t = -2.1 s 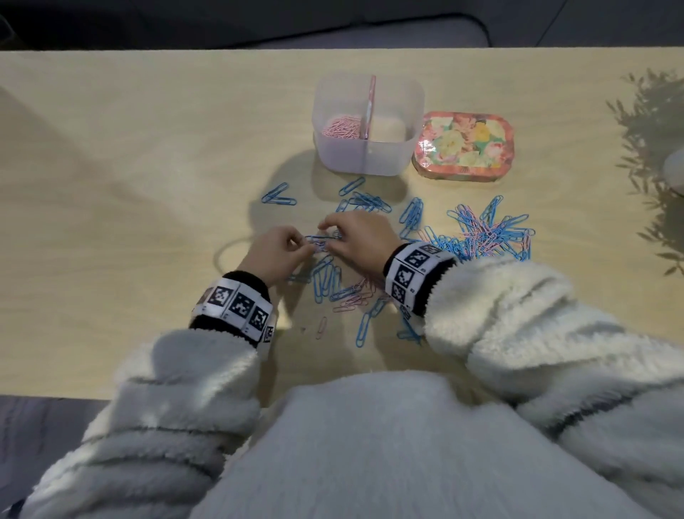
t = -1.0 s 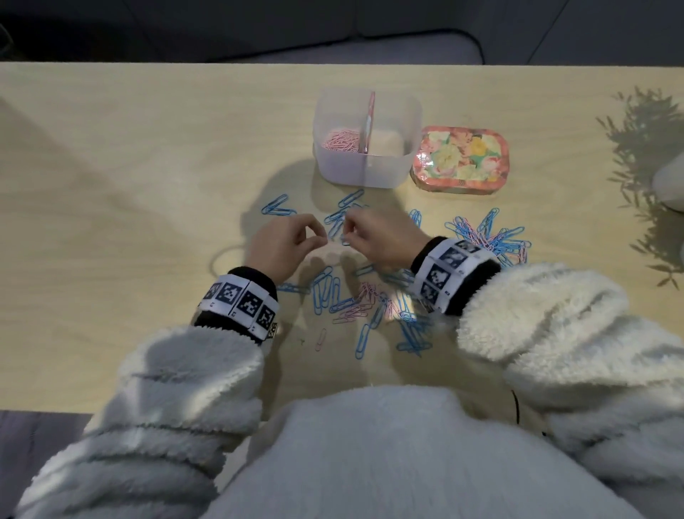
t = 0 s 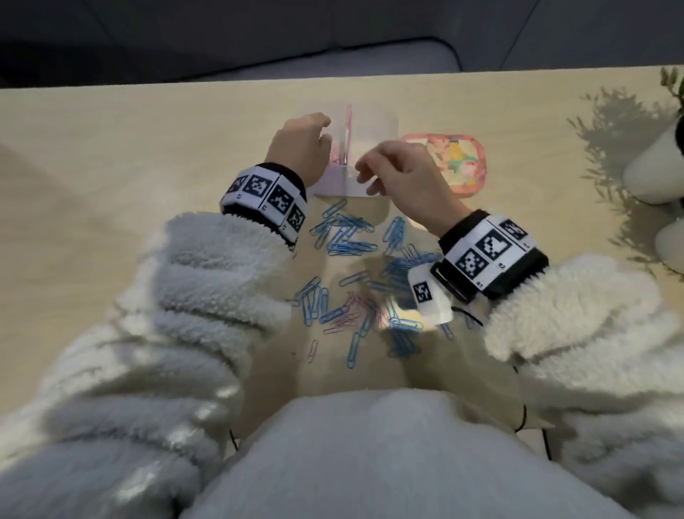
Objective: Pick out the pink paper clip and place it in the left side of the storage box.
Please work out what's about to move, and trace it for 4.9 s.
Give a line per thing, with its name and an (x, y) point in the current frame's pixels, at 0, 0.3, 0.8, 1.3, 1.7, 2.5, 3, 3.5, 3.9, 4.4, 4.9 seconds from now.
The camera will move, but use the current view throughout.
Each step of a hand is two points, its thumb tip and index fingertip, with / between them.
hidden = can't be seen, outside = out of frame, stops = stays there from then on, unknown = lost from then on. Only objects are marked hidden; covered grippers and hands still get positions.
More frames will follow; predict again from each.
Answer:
pink paper clip: (313, 350) (310, 339) (305, 319) (300, 300) hidden hidden hidden hidden hidden hidden hidden
left hand: (322, 132)/(324, 123) (318, 286)/(308, 288) (310, 343)/(312, 336) (303, 304)/(313, 301) (309, 300)/(306, 301) (338, 315)/(329, 302) (337, 306)/(330, 292) (318, 289)/(310, 285) (317, 206)/(311, 207) (332, 140)/(323, 151) (335, 305)/(332, 301)
right hand: (370, 156)/(360, 173) (369, 284)/(361, 279) (362, 305)/(365, 300) (377, 268)/(373, 279) (340, 307)/(341, 301) (356, 310)/(357, 308) (351, 301)/(347, 297) (338, 309)/(338, 306) (345, 306)/(345, 302) (366, 271)/(354, 267) (405, 299)/(403, 297)

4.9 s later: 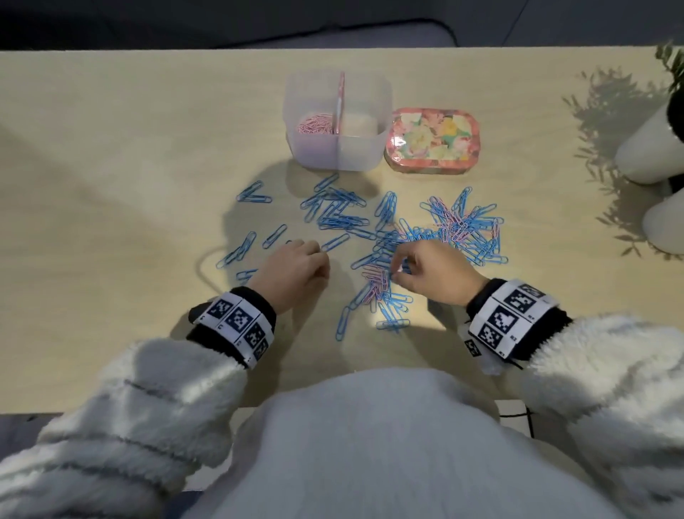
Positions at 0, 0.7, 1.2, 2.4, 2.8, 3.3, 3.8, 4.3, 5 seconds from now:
left hand: (325, 278)/(322, 275) (354, 298)/(341, 286) (388, 300)/(365, 273) (314, 214)/(312, 229) (308, 100)/(302, 105) (353, 237)/(349, 238) (366, 267)/(363, 260) (371, 235)/(382, 235) (347, 249)/(344, 253)
right hand: (396, 272)/(393, 270) (400, 276)/(400, 273) (401, 279)/(402, 275) (317, 104)/(298, 86) (412, 171)/(393, 174) (392, 287)/(389, 289) (395, 293)/(391, 294) (423, 258)/(422, 250) (441, 220)/(436, 212)

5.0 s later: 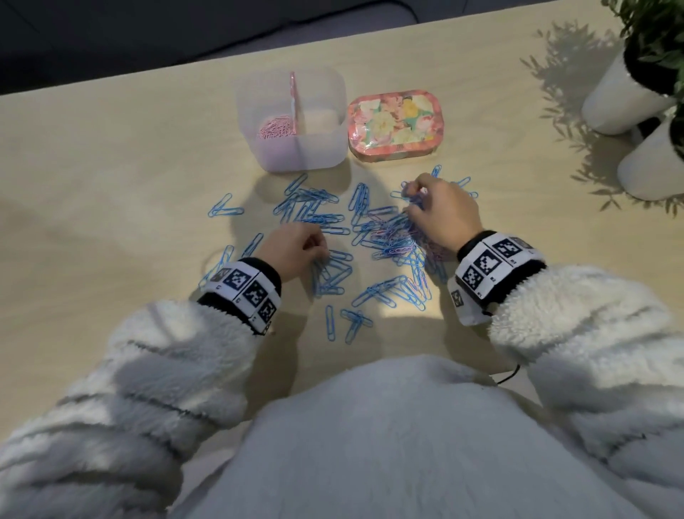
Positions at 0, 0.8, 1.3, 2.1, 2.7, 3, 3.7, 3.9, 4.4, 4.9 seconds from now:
left hand: (325, 248)/(323, 252) (373, 223)/(360, 231) (393, 231)/(379, 230) (386, 228)/(376, 230) (350, 211)/(362, 217) (369, 213)/(371, 232) (354, 219)/(350, 217) (400, 248)/(387, 244) (382, 244)/(376, 250) (392, 243)/(405, 239)
right hand: (413, 204)/(408, 196) (416, 207)/(416, 208) (406, 237)/(411, 232) (439, 237)/(432, 237) (395, 227)/(394, 229) (401, 231)/(402, 226) (443, 218)/(439, 209) (418, 237)/(434, 242) (441, 220)/(450, 223) (444, 270)/(441, 263)

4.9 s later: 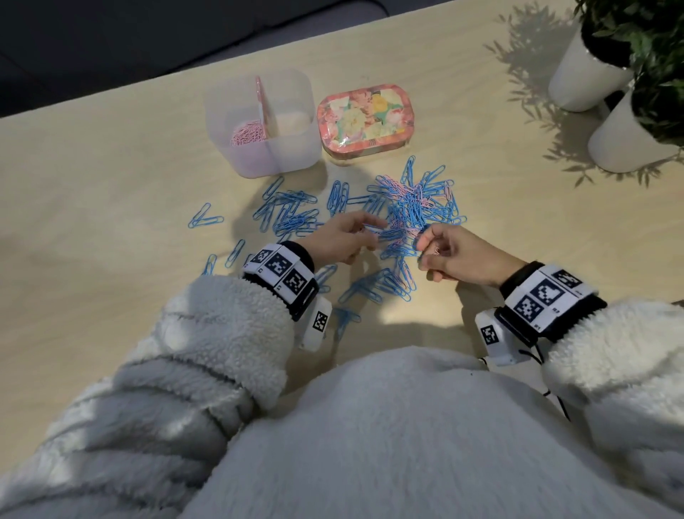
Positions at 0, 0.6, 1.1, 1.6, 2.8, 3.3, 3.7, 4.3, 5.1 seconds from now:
pink paper clip: hidden hidden hidden hidden (431, 242) (416, 237) (412, 235) (389, 140) hidden
left hand: (372, 237)/(384, 232) (392, 270)/(389, 265) (401, 265)/(388, 259) (372, 233)/(368, 243) (368, 219)/(365, 214) (377, 229)/(373, 231) (366, 212)/(365, 223) (263, 106)/(272, 120) (231, 179)/(251, 176)
right hand: (426, 260)/(421, 252) (412, 268)/(417, 271) (437, 260)/(446, 261) (437, 265)/(449, 270) (433, 248)/(441, 256) (425, 243)/(427, 245) (414, 242)/(418, 248) (378, 151)/(379, 141) (230, 82)/(218, 91)

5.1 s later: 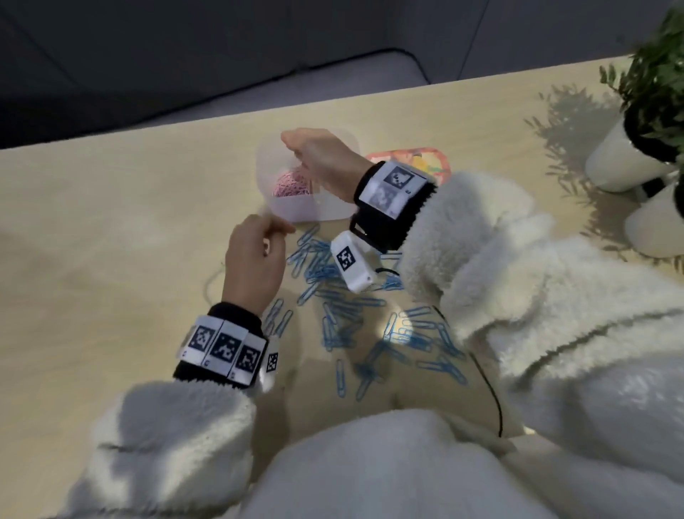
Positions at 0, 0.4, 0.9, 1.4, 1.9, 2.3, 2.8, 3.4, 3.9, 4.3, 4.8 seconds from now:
left hand: (276, 232)/(295, 230) (402, 303)/(408, 301) (424, 291)/(423, 288) (456, 290)/(456, 276) (418, 253)/(410, 271) (417, 279)/(417, 281) (416, 272)/(416, 263) (429, 281)/(430, 281) (408, 273)/(406, 264) (391, 283)/(393, 276) (400, 277)/(397, 273)
right hand: (288, 142)/(275, 149) (466, 254)/(454, 259) (444, 306)/(447, 301) (457, 292)/(460, 292) (453, 314)/(461, 318) (450, 291)/(448, 304) (427, 304)/(423, 299) (434, 318)/(435, 314) (475, 275)/(464, 273) (432, 278)/(429, 275) (448, 267)/(445, 264)

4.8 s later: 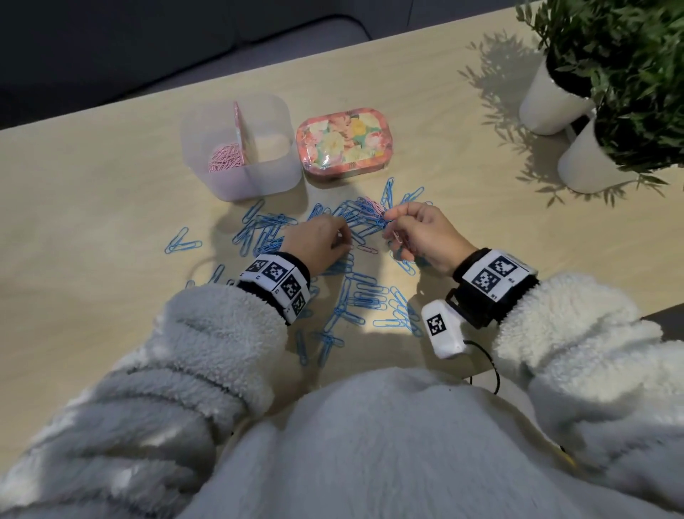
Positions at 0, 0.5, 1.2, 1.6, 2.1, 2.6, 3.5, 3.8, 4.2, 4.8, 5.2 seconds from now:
left hand: (349, 241)/(346, 238) (320, 240)/(318, 239) (210, 135)/(228, 139) (151, 183)/(178, 171) (318, 257)/(327, 252) (340, 271)/(348, 248) (360, 225)/(364, 222) (351, 222)/(357, 204) (342, 213)/(347, 205) (338, 208)/(340, 204) (351, 212)/(351, 208)
right hand: (393, 225)/(389, 222) (365, 251)/(376, 259) (290, 135)/(301, 140) (200, 112)/(189, 125) (412, 220)/(397, 226) (403, 289)/(382, 272) (417, 244)/(410, 246) (389, 223)/(388, 221) (398, 214)/(395, 215) (373, 212)/(372, 213) (402, 210)/(407, 206)

